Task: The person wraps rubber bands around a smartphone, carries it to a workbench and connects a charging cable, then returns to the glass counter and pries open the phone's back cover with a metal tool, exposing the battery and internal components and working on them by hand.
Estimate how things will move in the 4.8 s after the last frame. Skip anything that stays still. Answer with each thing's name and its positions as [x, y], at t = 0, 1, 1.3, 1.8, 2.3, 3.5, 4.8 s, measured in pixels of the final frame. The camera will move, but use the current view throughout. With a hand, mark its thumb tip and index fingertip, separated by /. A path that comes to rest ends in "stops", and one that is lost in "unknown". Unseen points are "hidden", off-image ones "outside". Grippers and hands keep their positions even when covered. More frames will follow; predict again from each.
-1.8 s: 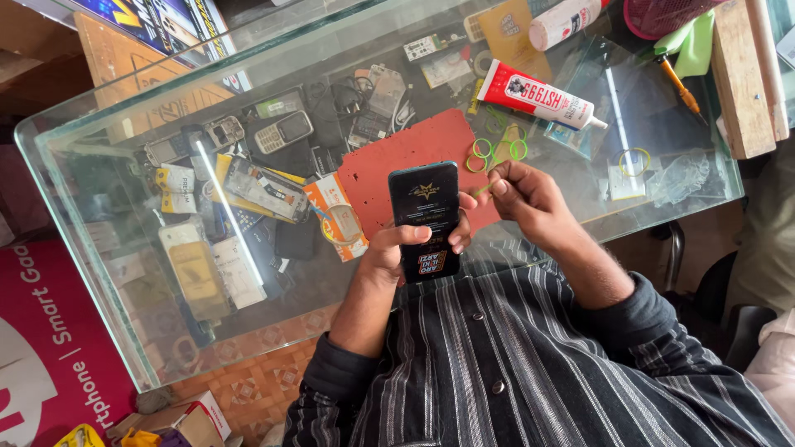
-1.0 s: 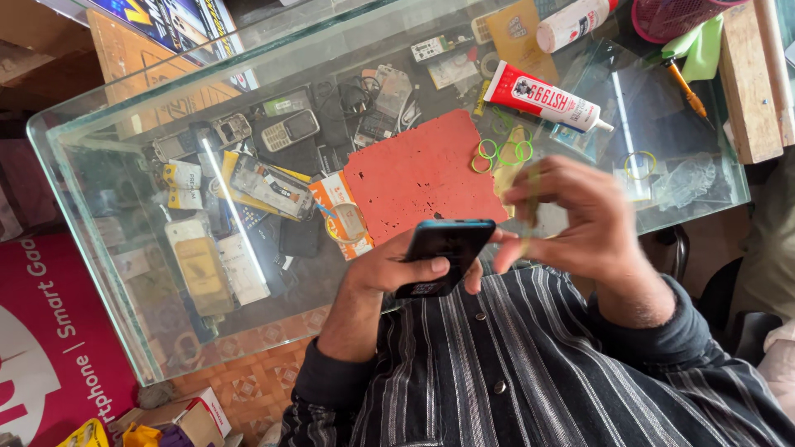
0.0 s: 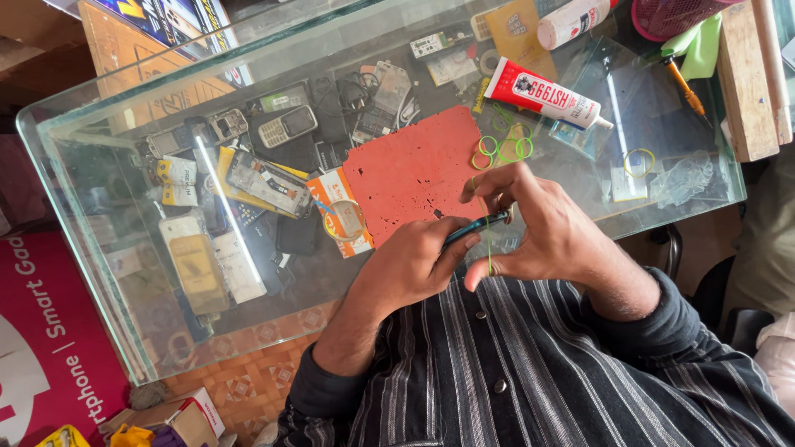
black smartphone with blue edges: [472, 231] [431, 216] [441, 214] [451, 258] [389, 218] [405, 234] [396, 199]
green rubber band: [489, 242] [508, 179] [499, 161] [468, 233] [383, 179] [403, 212] [385, 155]
green rubber band: [481, 160] [481, 160] [481, 160] [481, 160] [481, 160] [498, 210] [493, 186]
left hand: [474, 242]/[471, 228] [395, 179]/[452, 176] [381, 185]/[457, 166] [465, 234]/[475, 263] [329, 171]/[410, 174] [353, 216]/[445, 208] [338, 178]/[435, 192]
right hand: [470, 290]/[481, 190] [650, 159]/[618, 209] [610, 147]/[604, 109] [479, 252]/[468, 230] [541, 149]/[537, 140] [577, 213]/[558, 194] [693, 178]/[634, 222]

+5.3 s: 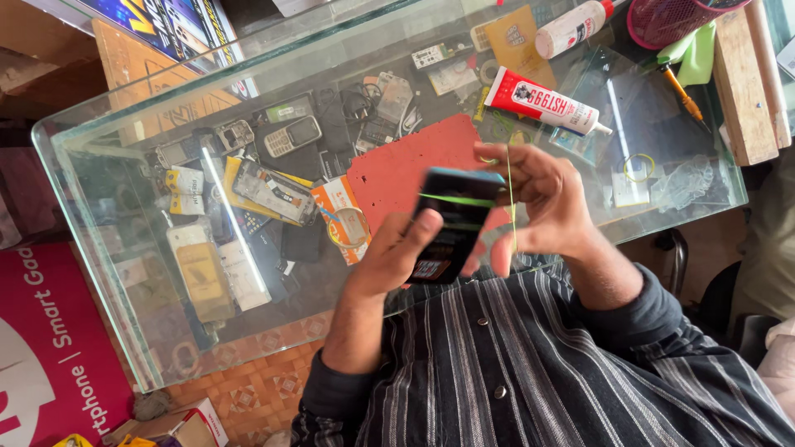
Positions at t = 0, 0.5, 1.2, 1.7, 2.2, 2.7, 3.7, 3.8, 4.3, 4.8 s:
black smartphone with blue edges: [450, 226] [455, 256] [420, 225] [388, 205] [409, 218] [363, 233] [446, 261] [449, 251] [484, 244] [424, 226]
green rubber band: [457, 200] [448, 248] [430, 191] [375, 169] [401, 185] [350, 207] [404, 268] [408, 269] [427, 273] [447, 277]
green rubber band: [511, 199] [473, 238] [423, 216] [384, 191] [409, 209] [362, 228] [426, 263] [425, 253] [433, 254] [441, 256]
green rubber band: [488, 152] [488, 152] [488, 152] [489, 152] [465, 212] [530, 205] [497, 233] [491, 231] [480, 241] [518, 182]
left hand: [427, 215]/[466, 222] [445, 259]/[456, 272] [388, 202]/[445, 219] [328, 200]/[420, 187] [354, 220]/[449, 224] [347, 244]/[404, 240] [412, 223]/[450, 209] [446, 297]/[459, 220] [463, 260]/[470, 231] [412, 210]/[447, 201]
right hand: [505, 256]/[485, 153] [465, 268]/[452, 229] [550, 150]/[531, 148] [491, 173]/[491, 160] [475, 196]/[474, 204] [688, 172]/[664, 181] [510, 270]/[491, 249] [507, 269]/[490, 247] [479, 283]/[494, 227] [696, 152]/[664, 188]

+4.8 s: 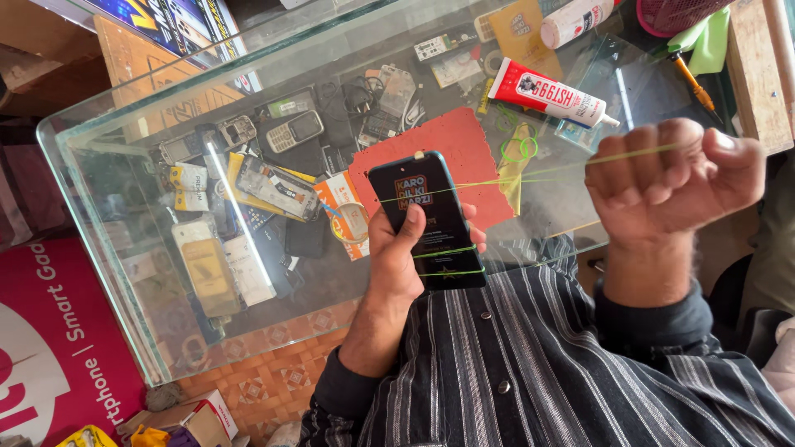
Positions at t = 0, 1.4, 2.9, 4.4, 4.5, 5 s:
black smartphone with blue edges: [426, 222] [462, 244] [422, 213] [435, 202] [423, 206] [392, 230]
green rubber band: [450, 273] [435, 289] [424, 263] [445, 247] [439, 252] [407, 273]
green rubber band: [443, 252] [448, 275] [423, 243] [443, 230] [433, 235] [401, 257]
green rubber band: [522, 178] [483, 225] [421, 168] [430, 167] [414, 169] [384, 200]
green rubber band: hidden hidden [515, 150] [485, 173] [479, 187] [525, 202]
left hand: [414, 206]/[449, 196] [455, 220]/[475, 244] [357, 164]/[450, 177] [431, 209]/[475, 184] [406, 216]/[464, 187] [356, 233]/[424, 205]
right hand: [706, 145]/[672, 182] [498, 212]/[492, 183] [535, 154]/[538, 144] [490, 167]/[496, 163] [484, 180]/[486, 178] [717, 168]/[688, 167]

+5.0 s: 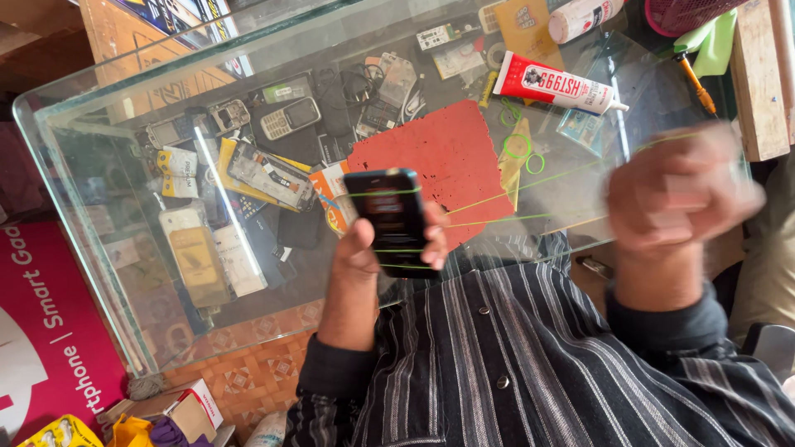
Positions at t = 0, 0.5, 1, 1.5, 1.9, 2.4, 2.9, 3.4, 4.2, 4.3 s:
black smartphone with blue edges: [391, 223] [441, 230] [465, 218] [420, 214] [431, 221] [461, 250] [439, 224] [429, 217] [429, 211] [432, 226]
green rubber band: [405, 267] [424, 272] [433, 273] [443, 274] [459, 275] [430, 287] [421, 280] [422, 273] [482, 230] hidden
green rubber band: [400, 251] [430, 257] [432, 255] [434, 251] [450, 258] [448, 275] [427, 255] [424, 250] [461, 221] [463, 228]
green rubber band: [383, 192] [456, 201] [475, 207] [402, 168] [415, 188] [490, 225] [450, 170] [434, 161] [388, 197] [384, 222]
green rubber band: [528, 199] [508, 207] [463, 232] [530, 178] [521, 180] [479, 244] [442, 195] [430, 189] [411, 205] [409, 224]
left hand: [354, 225]/[424, 198] [394, 185]/[479, 223] [451, 223]/[471, 235] [350, 189]/[455, 190] [355, 213]/[463, 184] [462, 225]/[468, 263] [398, 184]/[473, 194] [365, 166]/[460, 186] [338, 251]/[428, 161] [304, 249]/[380, 158]
right hand: [719, 171]/[692, 169] [486, 279]/[495, 169] [480, 234]/[526, 199] [742, 164]/[725, 172] [523, 187]/[537, 103] [479, 256]/[467, 228] [507, 205]/[498, 147] [546, 168]/[545, 130] [452, 251]/[474, 182] [461, 253]/[476, 191]

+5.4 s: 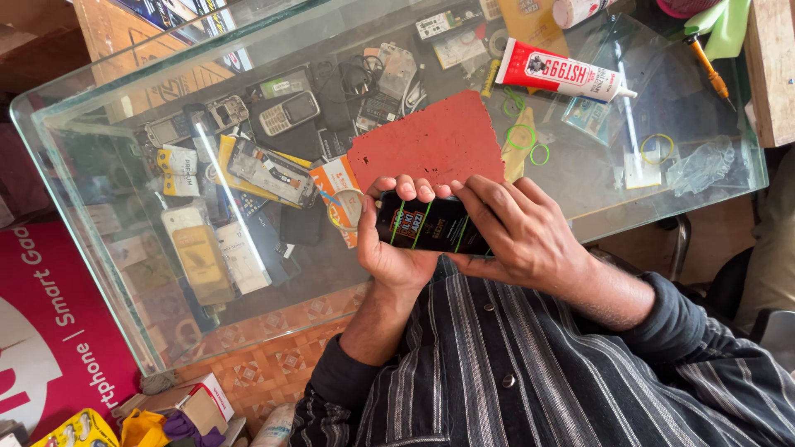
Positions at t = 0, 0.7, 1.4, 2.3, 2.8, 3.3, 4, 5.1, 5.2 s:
black smartphone with blue edges: [441, 225] [441, 223] [424, 211] [424, 215] [441, 221] [428, 217] [423, 214] [361, 211] [373, 218]
green rubber band: hidden hidden [477, 211] [482, 218] [483, 214] [484, 210] [427, 177] [344, 175] [363, 184]
green rubber band: [461, 233] [457, 225] [429, 209] [433, 215] [453, 221] [430, 216] [430, 219] [365, 219] [376, 227]
green rubber band: [397, 221] [399, 219] [366, 210] [369, 216] [390, 227] [373, 224] [417, 260] [382, 256] [386, 263]
green rubber band: [421, 225] [423, 222] [391, 210] [395, 216] [417, 223] [398, 220] [421, 243] [374, 240] [381, 248]
green rubber band: [539, 154] [539, 154] [539, 154] [539, 154] [539, 154] [539, 154] [539, 154] [489, 204] [544, 190]
left hand: [365, 198]/[391, 186] [367, 198]/[391, 185] [333, 197]/[346, 177] [333, 199]/[352, 180] [354, 213]/[374, 190] [331, 212]/[356, 196] [436, 211]/[450, 203] [307, 199]/[396, 197] [314, 204]/[405, 210]
right hand: [452, 259]/[463, 184] [448, 258]/[462, 181] [465, 254]/[487, 166] [463, 256]/[482, 169] [445, 257]/[460, 176] [468, 213]/[466, 198] [549, 153]/[552, 142] [675, 191]/[660, 220] [725, 169]/[721, 189]

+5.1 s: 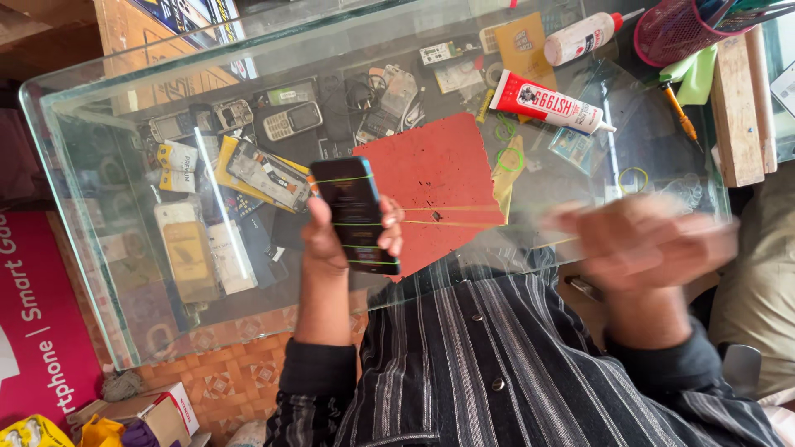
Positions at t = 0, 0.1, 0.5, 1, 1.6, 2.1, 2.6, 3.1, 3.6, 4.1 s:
black smartphone with blue edges: [355, 216] [366, 224] [465, 235] [414, 203] [462, 255] [437, 231] [444, 239] [445, 247] [475, 242] [463, 225]
green rubber band: [342, 180] [359, 190] [378, 176] [404, 156] [431, 177] [452, 194] [461, 206] [468, 223] [497, 222] [528, 220]
green rubber band: [358, 225] [368, 232] [389, 224] [417, 212] [425, 228] [431, 241] [440, 251] [436, 261] [450, 243] [464, 225]
green rubber band: [371, 262] [375, 268] [399, 266] [431, 262] [421, 275] [413, 284] [420, 289] [414, 289] [409, 252] [404, 215]
green rubber band: [365, 246] [372, 254] [395, 249] [426, 242] [423, 255] [421, 265] [428, 274] [424, 277] [427, 251] [430, 225]
green rubber band: [478, 216] [529, 206] [497, 192] [517, 188] [475, 256] [443, 219] [452, 227] [452, 243] [472, 234] [492, 224]
left hand: [304, 200]/[390, 206] [311, 205]/[397, 218] [476, 240]/[468, 258] [363, 171]/[446, 173] [470, 261]/[453, 273] [405, 201]/[471, 215] [418, 182]/[484, 217] [427, 206]/[475, 232] [443, 227]/[465, 253] [418, 220]/[418, 204]
right hand: [648, 217]/[634, 244] [693, 200]/[689, 218] [466, 265]/[475, 202] [647, 167]/[628, 215] [473, 295]/[454, 228] [487, 231]/[484, 171] [505, 214]/[496, 187] [508, 238]/[504, 204] [479, 256]/[480, 214] [510, 217]/[521, 203]

